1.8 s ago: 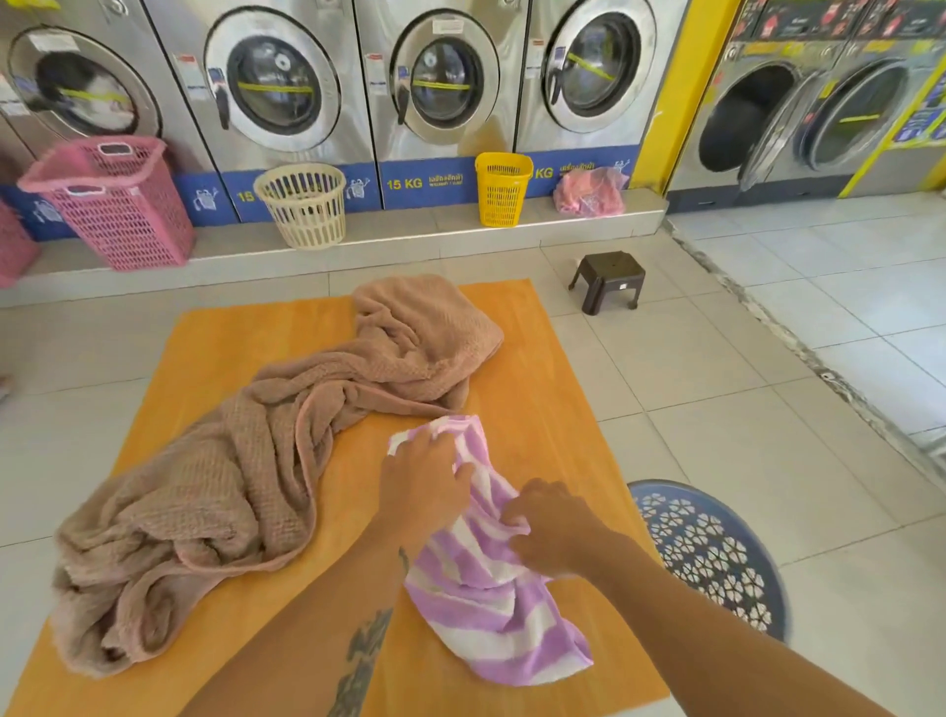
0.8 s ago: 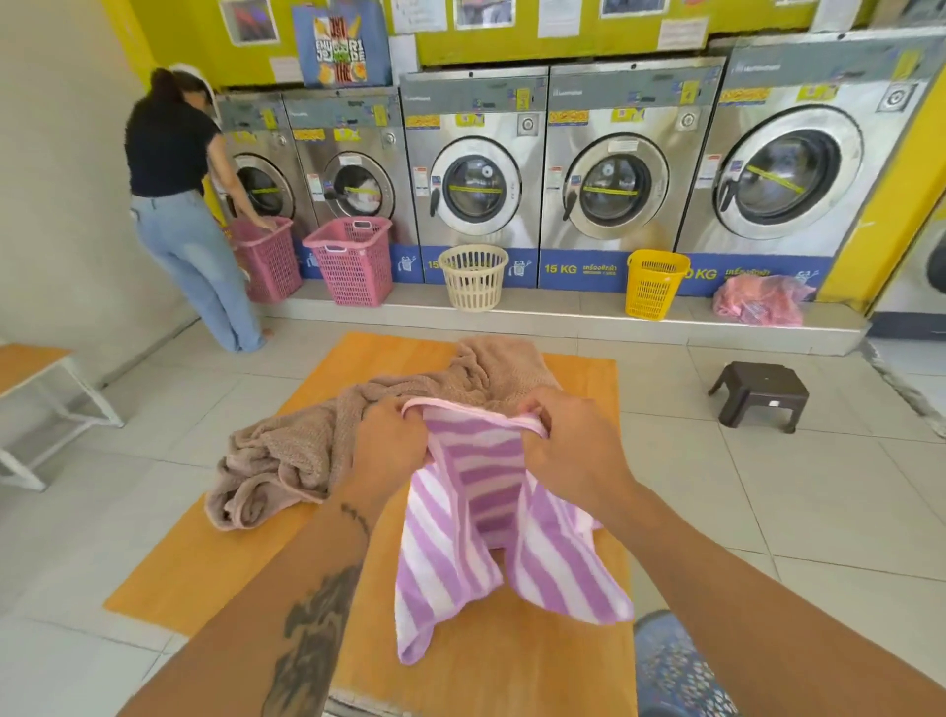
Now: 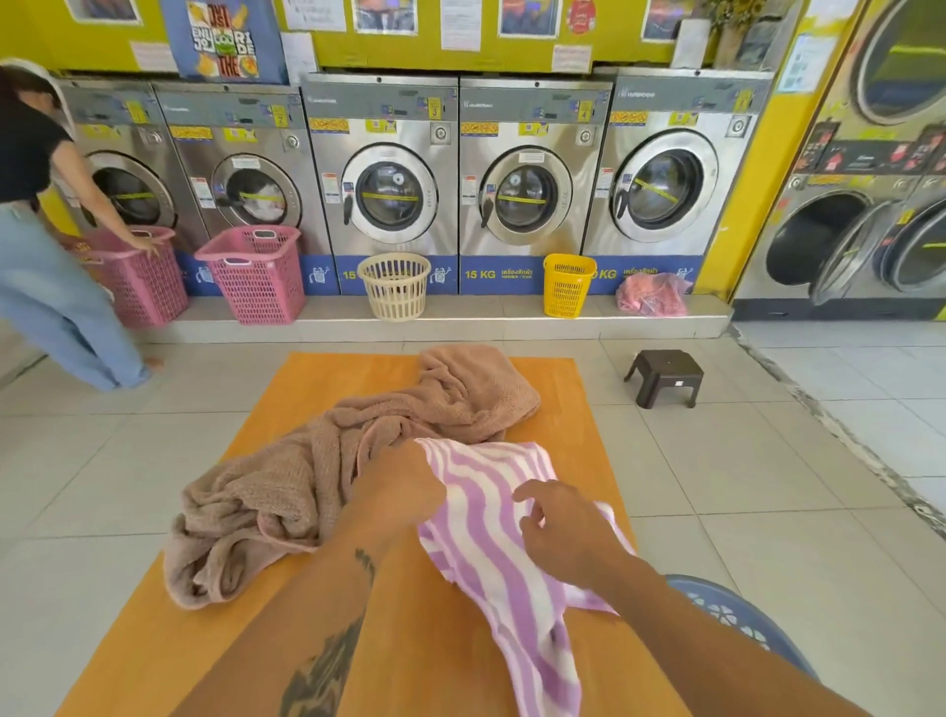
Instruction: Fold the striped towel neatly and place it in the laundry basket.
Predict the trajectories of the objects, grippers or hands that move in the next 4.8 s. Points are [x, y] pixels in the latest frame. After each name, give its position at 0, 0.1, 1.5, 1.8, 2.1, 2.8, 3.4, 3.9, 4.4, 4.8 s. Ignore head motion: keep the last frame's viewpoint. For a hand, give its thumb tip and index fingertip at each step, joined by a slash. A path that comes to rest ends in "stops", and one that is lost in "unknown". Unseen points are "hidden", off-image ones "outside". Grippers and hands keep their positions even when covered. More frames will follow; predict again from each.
purple and white striped towel: [495, 540] [484, 544] [470, 561] [472, 551] [455, 546] [455, 497] [493, 501] [515, 376] [499, 576] [517, 616]
left hand: [419, 479]/[423, 473] [389, 461]/[391, 442] [365, 485]/[376, 475] [368, 452]/[380, 449] [345, 432]/[361, 429] [316, 452]/[350, 424] [380, 423]/[403, 417] [344, 327]/[377, 308] [360, 632]/[384, 625] [374, 692]/[392, 702]
right hand: [526, 514]/[511, 492] [530, 513]/[517, 485] [541, 468]/[524, 451] [545, 453]/[523, 435] [570, 455]/[539, 431] [610, 448]/[608, 452] [645, 446]/[624, 437] [703, 337]/[694, 318] [684, 646]/[652, 636] [699, 676]/[680, 672]

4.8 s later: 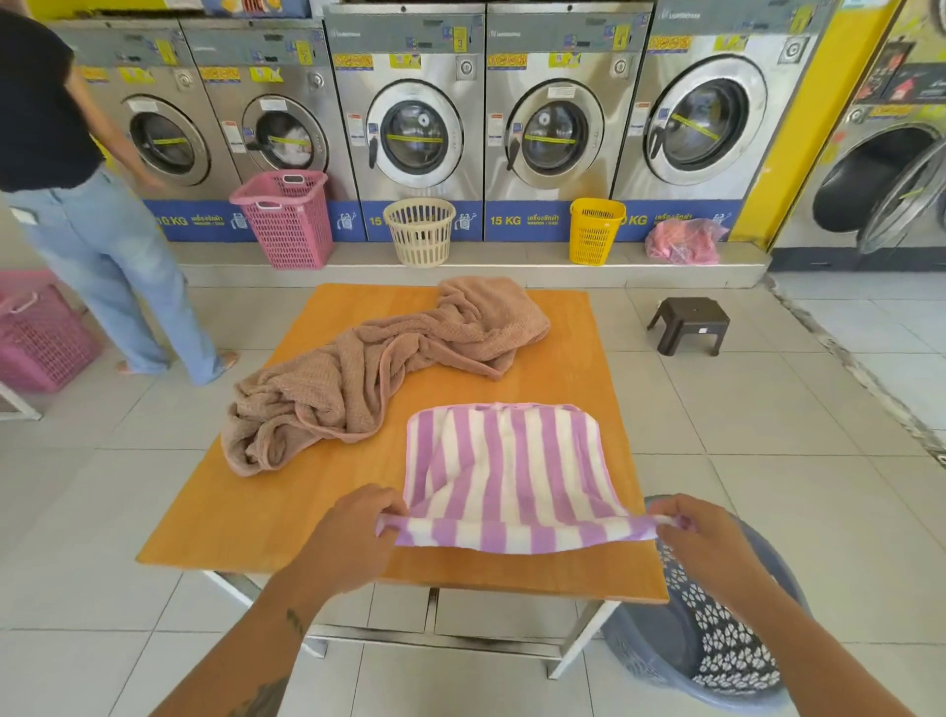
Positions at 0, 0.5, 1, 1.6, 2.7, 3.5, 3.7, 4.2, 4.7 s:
purple and white striped towel: [510, 480] [509, 511] [488, 506] [488, 489] [492, 504] [509, 506] [509, 512] [502, 507] [514, 482]
left hand: [391, 529]/[405, 534] [410, 512]/[422, 520] [434, 430]/[432, 437] [459, 412]/[451, 411] [426, 451]/[439, 431] [428, 690]/[481, 578] [418, 663]/[475, 574] [426, 633]/[476, 555] [414, 542]/[432, 523]
right hand: [664, 533]/[647, 529] [654, 543]/[618, 526] [522, 450]/[509, 430] [493, 425]/[490, 407] [536, 450]/[530, 428] [637, 665]/[639, 562] [654, 688]/[642, 581] [630, 640]/[597, 567] [660, 522]/[626, 511]

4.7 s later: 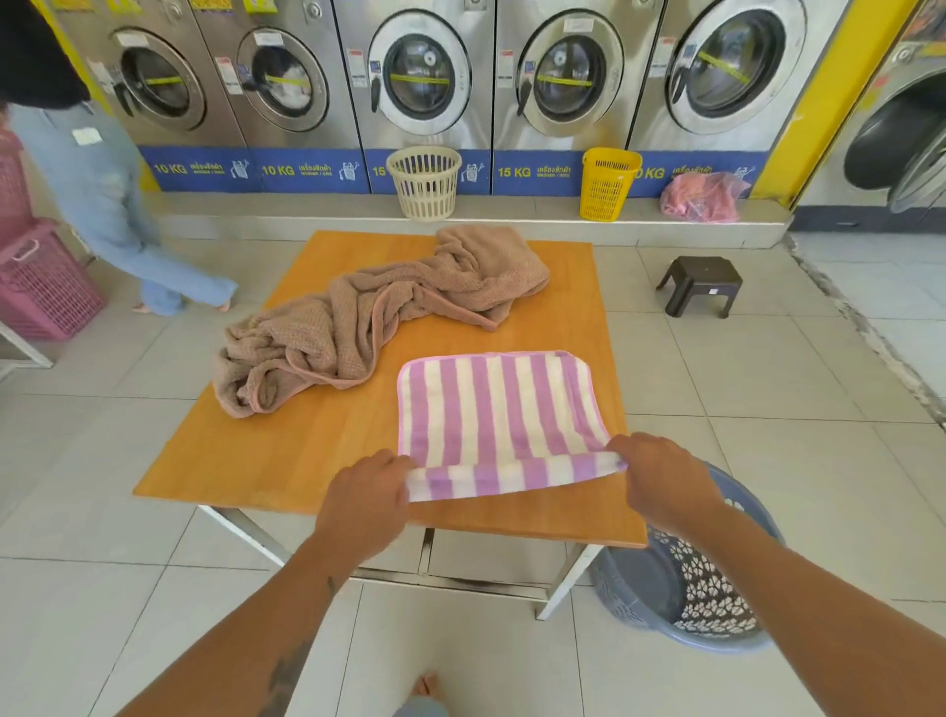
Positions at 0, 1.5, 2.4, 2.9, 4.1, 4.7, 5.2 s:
purple and white striped towel: [500, 424] [490, 381] [504, 407] [494, 383] [472, 368] [631, 380] [756, 497]
left hand: [398, 479]/[417, 462] [451, 360]/[470, 339] [483, 503]/[504, 473] [464, 414]/[456, 391] [450, 362]/[439, 328] [604, 363]/[611, 325] [726, 473]/[729, 445]
right hand: [643, 466]/[610, 455] [564, 395]/[563, 378] [578, 492]/[544, 448] [541, 415]/[533, 411] [501, 376]/[518, 340] [672, 398]/[670, 358] [800, 503]/[778, 480]

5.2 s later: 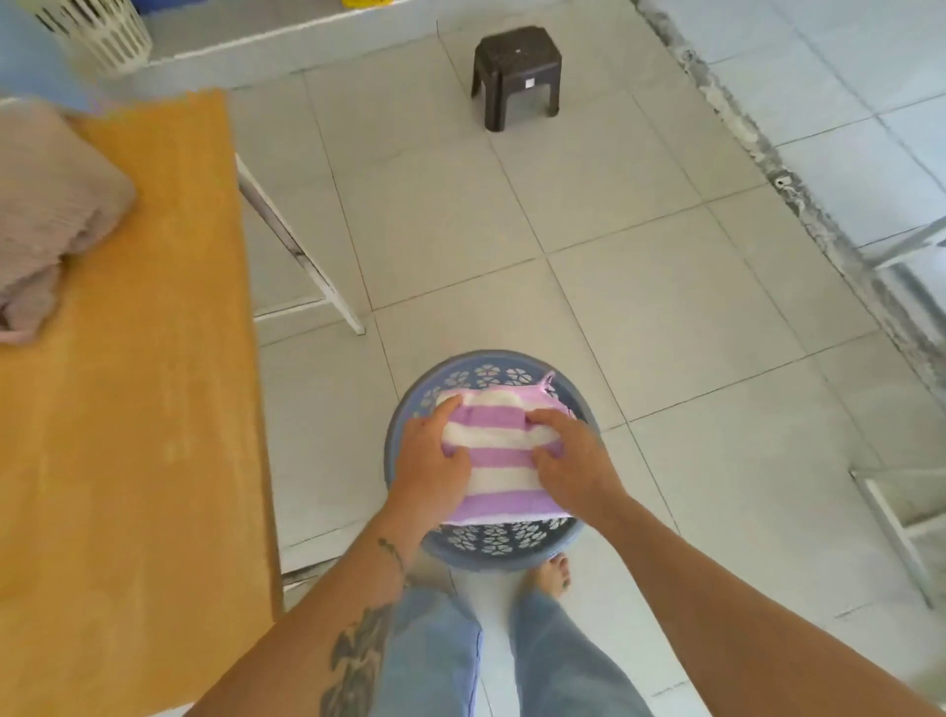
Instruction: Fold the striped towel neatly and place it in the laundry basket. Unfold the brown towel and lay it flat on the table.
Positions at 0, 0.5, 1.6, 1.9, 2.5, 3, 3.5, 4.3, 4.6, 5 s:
purple and white striped towel: [500, 455] [488, 459] [475, 476] stops
brown towel: [44, 207] [44, 207] [44, 207] [44, 207] [44, 207] [44, 207] outside outside outside outside
left hand: [449, 448]/[458, 397] [468, 452]/[468, 430] [227, 382]/[255, 352] outside outside outside outside outside outside outside
right hand: [547, 450]/[524, 422] [509, 460]/[503, 442] [383, 386]/[363, 345] outside outside outside outside outside outside outside

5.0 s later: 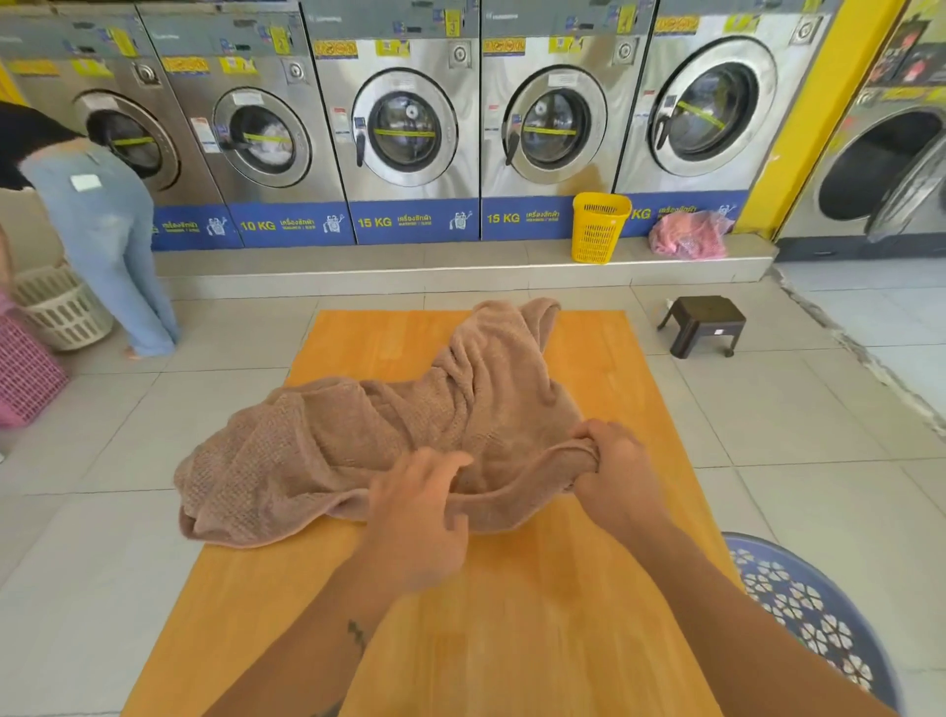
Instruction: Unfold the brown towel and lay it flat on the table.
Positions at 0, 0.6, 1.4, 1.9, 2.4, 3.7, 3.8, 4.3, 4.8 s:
brown towel: [414, 436] [446, 444] [573, 463] [557, 468] [510, 475] [506, 458] [506, 458] [506, 458] [496, 474]
left hand: [461, 511]/[469, 462] [409, 448]/[416, 456] [684, 609]/[678, 602] [667, 521]/[666, 519] [643, 531]/[640, 553] [414, 479]/[431, 467] [344, 501]/[363, 490] [200, 543]/[222, 522] [209, 569]/[241, 535]
right hand: [582, 479]/[567, 447] [708, 489]/[699, 479] [856, 559]/[849, 563] [731, 530]/[704, 501] [751, 537]/[734, 537] [502, 479]/[481, 460] [443, 493]/[425, 471] [293, 531]/[284, 477] [290, 521]/[277, 510]

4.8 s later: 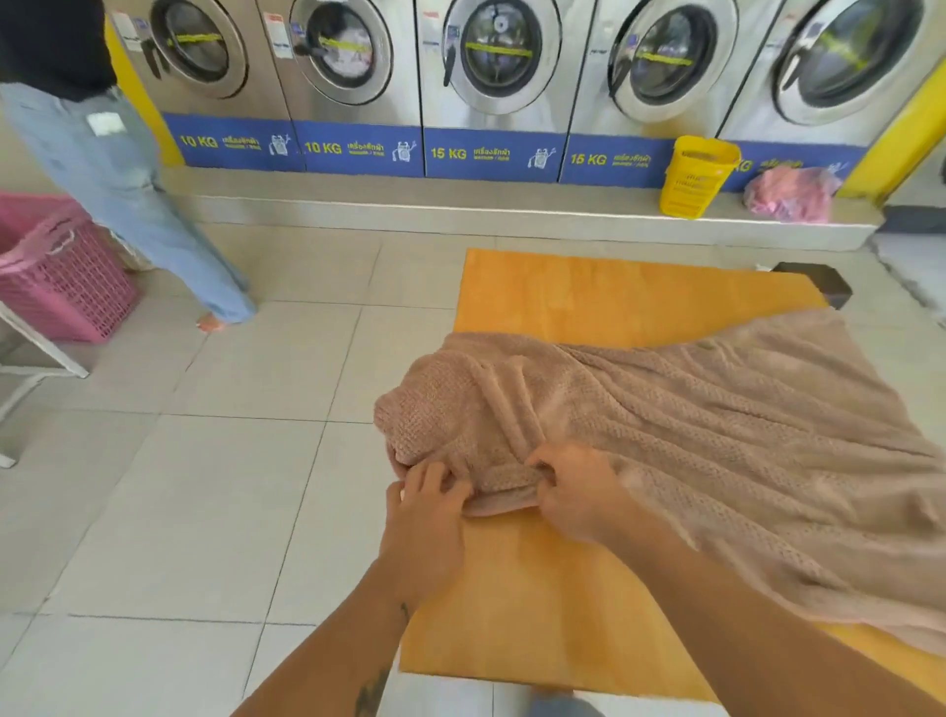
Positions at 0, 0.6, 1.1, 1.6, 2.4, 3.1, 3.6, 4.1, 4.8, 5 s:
brown towel: [680, 444] [667, 493] [667, 493] [674, 498] [673, 493] [655, 470] [645, 416] [649, 426] [629, 432] [637, 438]
left hand: [448, 522]/[469, 489] [406, 496]/[419, 508] [438, 374]/[459, 383] [461, 376]/[473, 368] [491, 342]/[501, 338] [475, 315]/[479, 312] [465, 230]/[490, 226] [449, 267]/[477, 254] [437, 349]/[450, 340] [416, 427]/[424, 421]
right hand: [547, 483]/[522, 469] [536, 560]/[517, 529] [531, 431]/[516, 395] [501, 373]/[520, 345] [542, 421]/[557, 404] [542, 340]/[537, 326] [512, 298]/[523, 278] [514, 352]/[515, 335] [517, 431]/[510, 413] [471, 495]/[473, 467]

